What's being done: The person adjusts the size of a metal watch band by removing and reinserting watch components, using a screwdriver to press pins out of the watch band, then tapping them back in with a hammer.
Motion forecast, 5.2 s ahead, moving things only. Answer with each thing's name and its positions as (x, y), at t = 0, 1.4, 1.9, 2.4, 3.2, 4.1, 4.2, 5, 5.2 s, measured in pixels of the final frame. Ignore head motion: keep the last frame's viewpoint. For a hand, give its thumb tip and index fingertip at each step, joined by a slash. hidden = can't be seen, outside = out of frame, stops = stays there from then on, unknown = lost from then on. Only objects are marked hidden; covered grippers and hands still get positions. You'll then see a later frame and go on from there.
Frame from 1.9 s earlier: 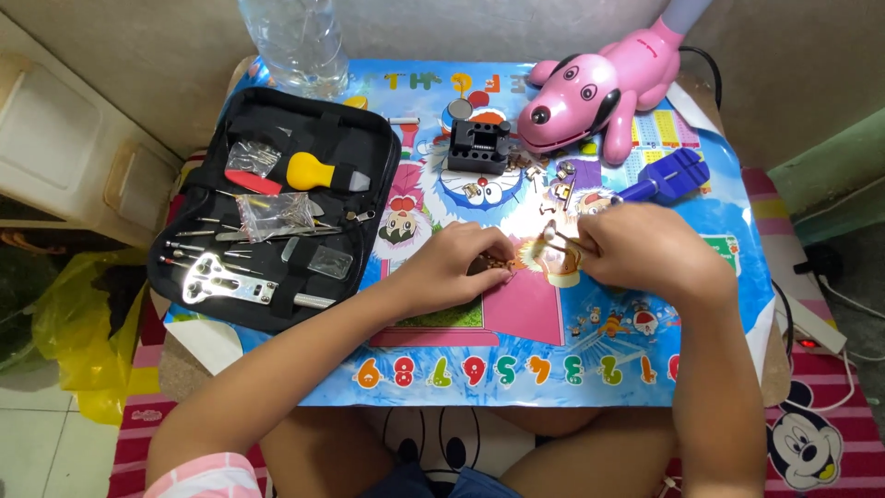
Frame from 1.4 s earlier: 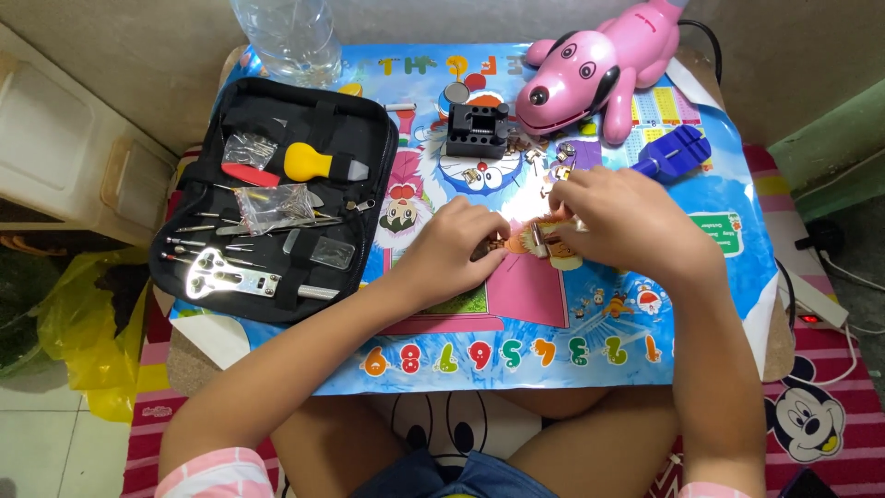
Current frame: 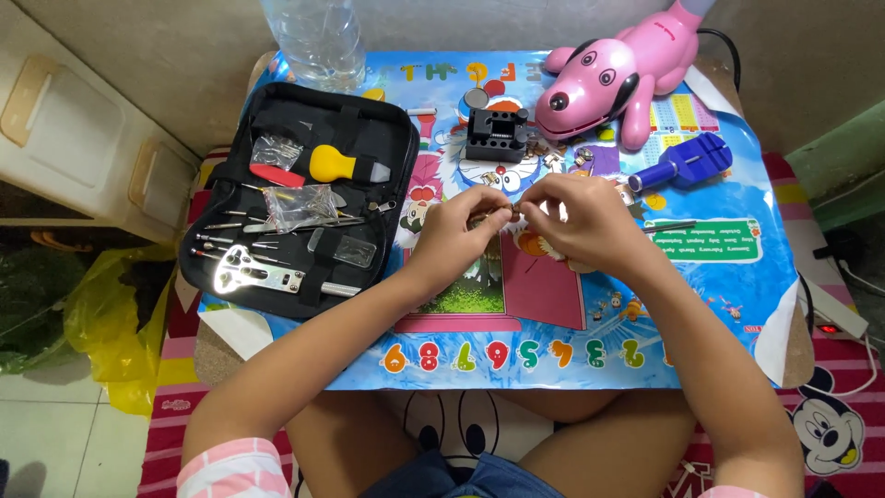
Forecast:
left hand: (513, 215)/(513, 208) (508, 214)/(507, 202) (505, 219)/(508, 213) (514, 227)/(507, 227) (509, 227)/(504, 226) (519, 222)/(519, 220) (522, 226)/(523, 225) stops
right hand: (527, 206)/(523, 207) (524, 202)/(514, 204) (523, 207)/(514, 208) (541, 216)/(529, 213) (592, 158)/(593, 153) (538, 180)/(540, 172) stops

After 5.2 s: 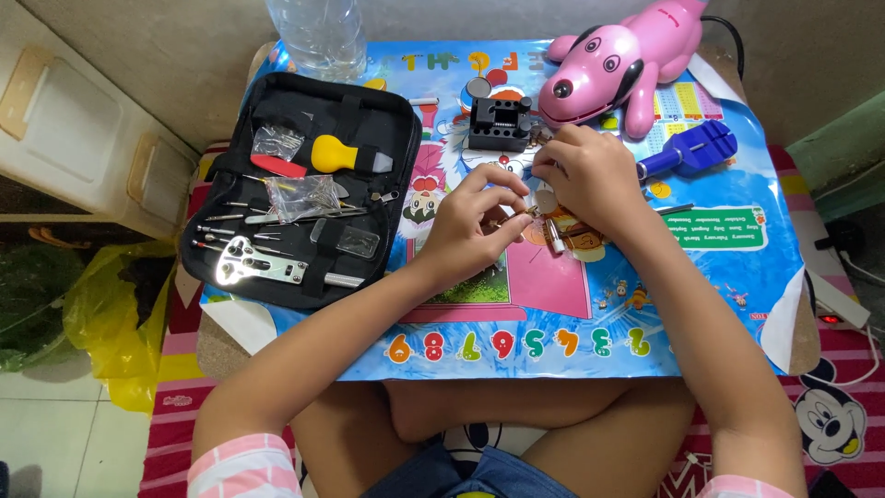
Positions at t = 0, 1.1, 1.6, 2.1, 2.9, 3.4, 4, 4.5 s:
right hand: (540, 168)/(545, 163) (558, 200)/(555, 199) (551, 197)/(546, 192) (519, 196)/(524, 199) (526, 204)/(530, 205) (521, 204)/(529, 206) (524, 204)/(533, 204) (519, 191)/(532, 197)

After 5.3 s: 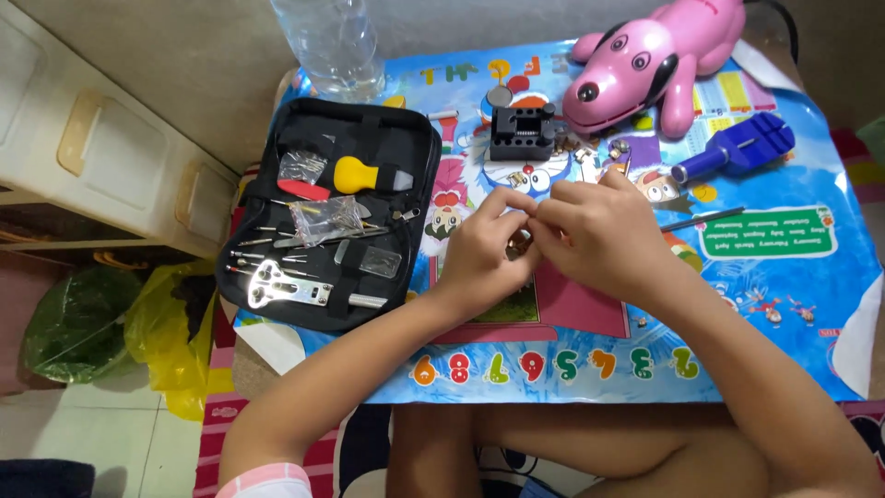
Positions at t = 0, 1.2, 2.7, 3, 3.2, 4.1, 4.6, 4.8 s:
metal watch with link band: (520, 241) (514, 237) (515, 238) (515, 239) (529, 250) (529, 244) (531, 252) (532, 255)
left hand: (544, 225)/(529, 246) (541, 230)/(535, 232) (542, 241)/(542, 236) (544, 241)/(539, 242) (554, 247)/(537, 254) (539, 250)/(529, 255) (544, 253)/(532, 259) (544, 255)/(533, 259)
right hand: (536, 214)/(554, 232) (533, 214)/(540, 219) (543, 226)/(542, 227) (536, 219)/(540, 225) (541, 218)/(546, 226) (543, 479)/(540, 480) (638, 177)/(641, 171) (634, 204)/(634, 197)

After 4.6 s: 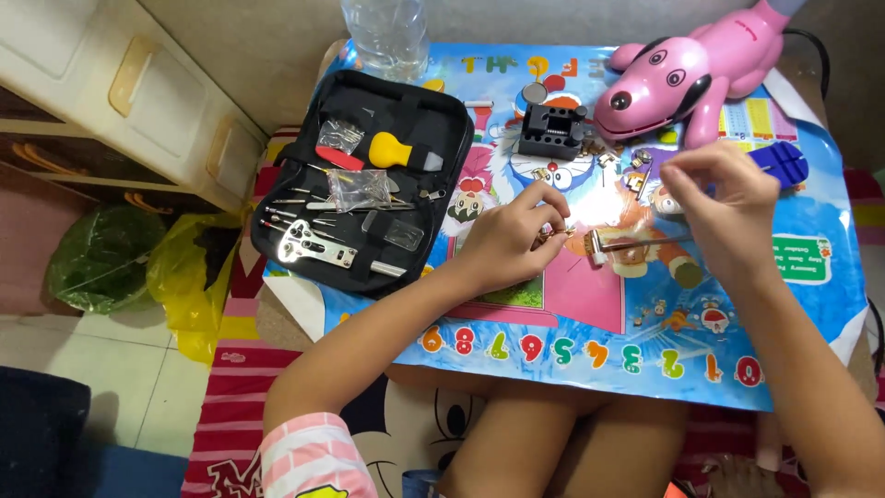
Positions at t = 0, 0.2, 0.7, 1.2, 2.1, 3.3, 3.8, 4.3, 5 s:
metal watch with link band: (548, 234) (548, 237) (549, 238) (561, 236) (559, 240) (550, 241) (550, 241) (565, 243) (567, 243)
small metal band link with pin: (568, 231) (569, 233) (570, 236) (578, 237) (580, 242) (572, 249) hidden hidden hidden
left hand: (560, 236)/(548, 241) (560, 238)/(548, 241) (560, 240)/(548, 244) (566, 245)/(555, 242) (568, 247)/(558, 244) (563, 254)/(554, 251) (573, 251)/(557, 247) (570, 249)/(550, 250) (563, 251)/(564, 245)
right hand: (661, 173)/(665, 168) (653, 201)/(654, 193) (681, 192)/(662, 172) (619, 177)/(617, 159) (614, 161)/(610, 169) (634, 183)/(628, 174) (573, 237)/(571, 226) (577, 228)/(570, 230) (604, 223)/(587, 155)

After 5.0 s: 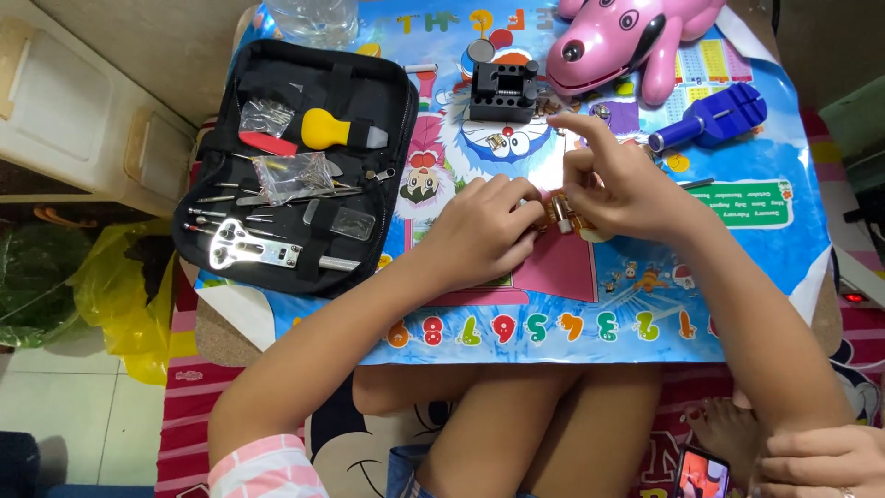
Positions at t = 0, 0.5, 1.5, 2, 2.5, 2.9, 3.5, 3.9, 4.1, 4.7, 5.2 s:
metal watch with link band: (536, 216) hidden hidden hidden hidden (550, 227) (535, 223) (527, 219) (533, 222) stops
small metal band link with pin: hidden hidden hidden hidden hidden (571, 235) (563, 229) (552, 227) (555, 228) (564, 228) (562, 234)
left hand: (533, 225)/(533, 218) (536, 212)/(528, 203) (537, 232)/(532, 217) (539, 227)/(533, 221) (560, 243)/(564, 210) (556, 233)/(542, 215) (553, 233)/(542, 215) (547, 236)/(547, 206) (546, 236)/(549, 221) (551, 230)/(525, 212) (541, 231)/(539, 214)
right hand: (573, 190)/(548, 117) (559, 197)/(533, 127) (555, 183)/(531, 129) (555, 177)/(536, 127) (616, 153)/(631, 104) (706, 85)/(745, 67) (694, 82)/(705, 81) (774, 74)/(766, 49) (749, 80)/(742, 59) (697, 89)/(692, 79) (680, 100)/(683, 79)

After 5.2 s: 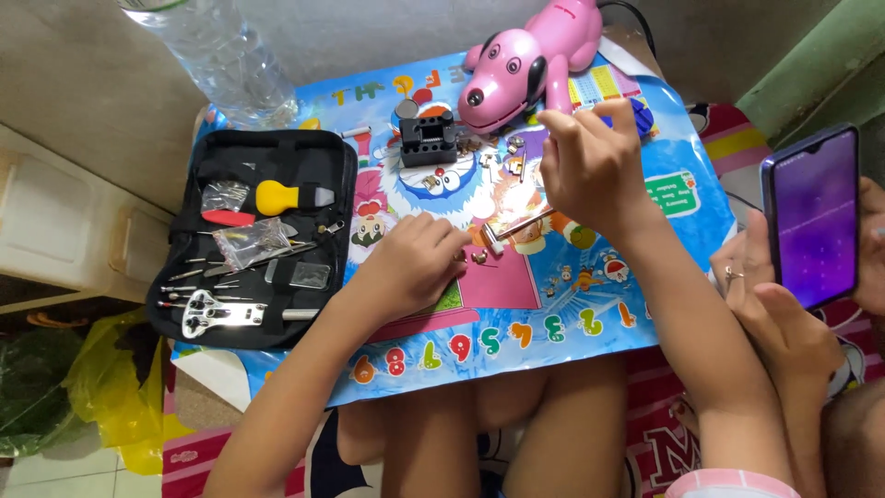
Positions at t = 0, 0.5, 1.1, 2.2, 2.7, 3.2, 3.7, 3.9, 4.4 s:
metal watch with link band: (459, 257) (452, 253) (444, 248) (460, 251) (462, 253) (462, 250) (467, 258) (473, 252) (473, 246)
left hand: (469, 259)/(462, 245) (456, 238)/(469, 227) (465, 251)/(459, 238) (466, 258)/(475, 240) (474, 261)/(474, 246) (470, 258)/(465, 243) (472, 267)/(465, 256) (471, 259)/(468, 249) (463, 252)/(482, 245)
right hand: (548, 131)/(542, 115) (534, 140)/(520, 124) (552, 123)/(544, 105) (551, 123)/(545, 105) (529, 149)/(509, 133) (481, 218)/(450, 180) (487, 213)/(455, 175) (480, 214)/(448, 179) (491, 199)/(454, 168)

